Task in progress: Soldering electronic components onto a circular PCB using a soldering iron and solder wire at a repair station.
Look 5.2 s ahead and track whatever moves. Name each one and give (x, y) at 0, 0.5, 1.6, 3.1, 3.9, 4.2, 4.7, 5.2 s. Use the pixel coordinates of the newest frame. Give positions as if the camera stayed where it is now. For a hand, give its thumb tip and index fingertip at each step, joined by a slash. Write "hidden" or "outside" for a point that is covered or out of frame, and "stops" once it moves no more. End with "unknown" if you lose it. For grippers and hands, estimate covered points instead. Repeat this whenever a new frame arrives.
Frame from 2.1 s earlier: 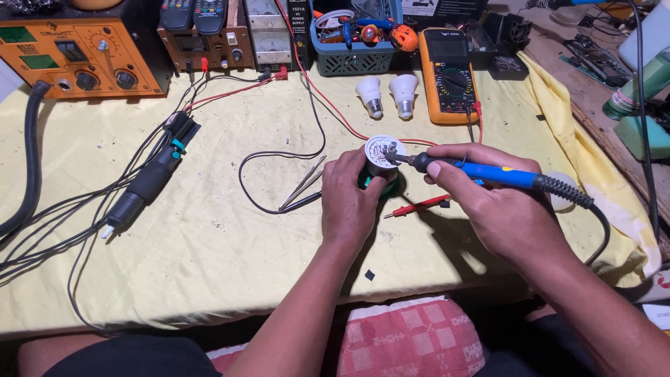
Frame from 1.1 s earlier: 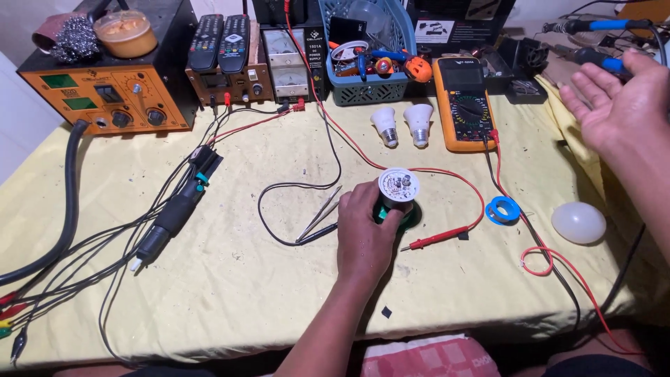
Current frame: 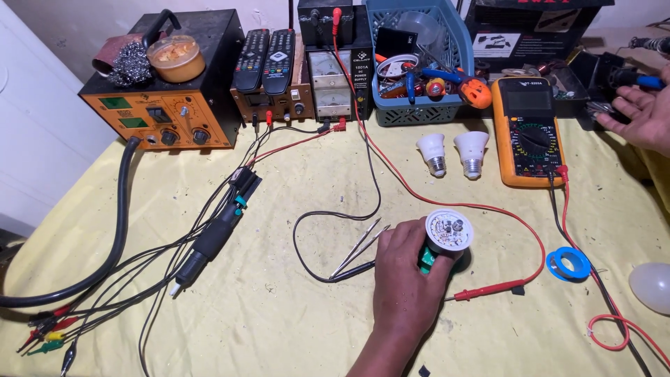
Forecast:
blue soldering iron: (639, 80) hidden outside stops
metal tweezers: (357, 248) (357, 248) (372, 235) (488, 250) (482, 242) (483, 239) (494, 251) (491, 247)
left hand: (448, 250)/(437, 223) (443, 256)/(433, 228) (361, 251)/(367, 236) (460, 264)/(436, 215) (453, 261)/(428, 217) stops
right hand: (669, 66)/(631, 84) (640, 75)/(607, 90) (539, 333)/(515, 318) (487, 260)/(475, 260) (480, 245)/(479, 256) (478, 245)/(479, 257) stops

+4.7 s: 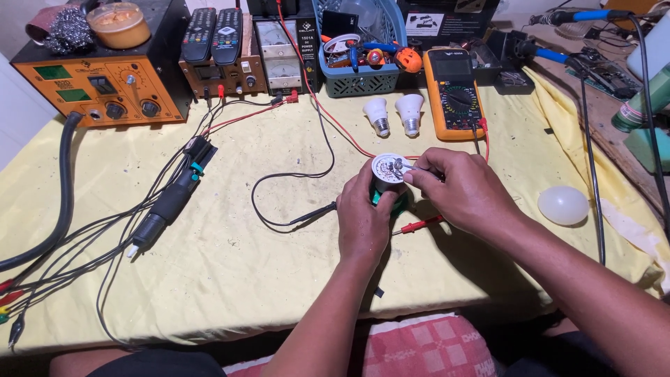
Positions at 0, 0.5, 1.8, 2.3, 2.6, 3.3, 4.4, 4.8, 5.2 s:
right hand: (412, 172)/(416, 181) (409, 172)/(415, 179) (411, 171)/(417, 180) (420, 173)/(405, 156) (425, 171)/(418, 167) (418, 173)/(410, 163) stops

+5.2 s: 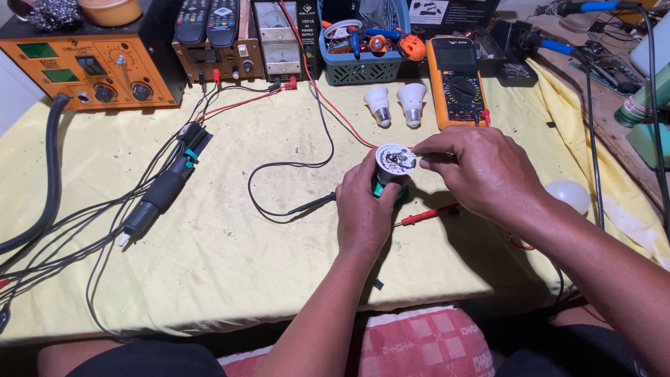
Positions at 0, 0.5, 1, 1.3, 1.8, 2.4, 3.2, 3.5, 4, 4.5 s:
metal tweezers: (431, 156) (434, 157) (435, 160) (434, 161) (418, 180) stops
right hand: (425, 159)/(412, 151) (425, 162)/(419, 150) (432, 163)/(420, 151) (433, 168)/(420, 154) (420, 188)/(406, 178) (419, 184)/(409, 177) stops

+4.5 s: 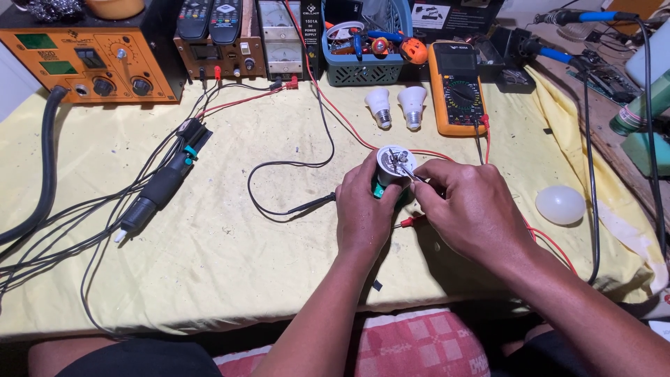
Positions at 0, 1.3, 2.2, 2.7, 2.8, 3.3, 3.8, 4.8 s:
metal tweezers: (418, 178) (423, 171) (435, 175) (435, 172) (433, 175) (435, 174) (437, 172) (442, 165)
right hand: (423, 183)/(411, 180) (425, 176)/(412, 172) (434, 183)/(426, 162) (438, 180)/(427, 163) (436, 183)/(426, 167) (442, 183)/(431, 167) (444, 181)/(433, 166) (446, 176)/(439, 158)

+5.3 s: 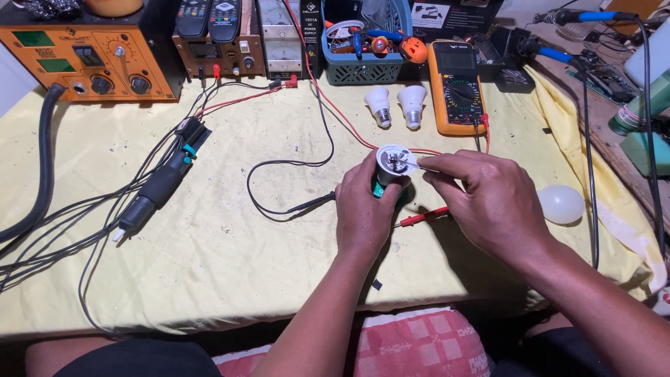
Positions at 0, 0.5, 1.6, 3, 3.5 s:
metal tweezers: (429, 170) (428, 176) (419, 177) (422, 176) (429, 202)
right hand: (429, 177)/(419, 161) (427, 183)/(416, 169) (420, 180)/(406, 173) (423, 181)/(411, 174) (419, 189)/(410, 188)

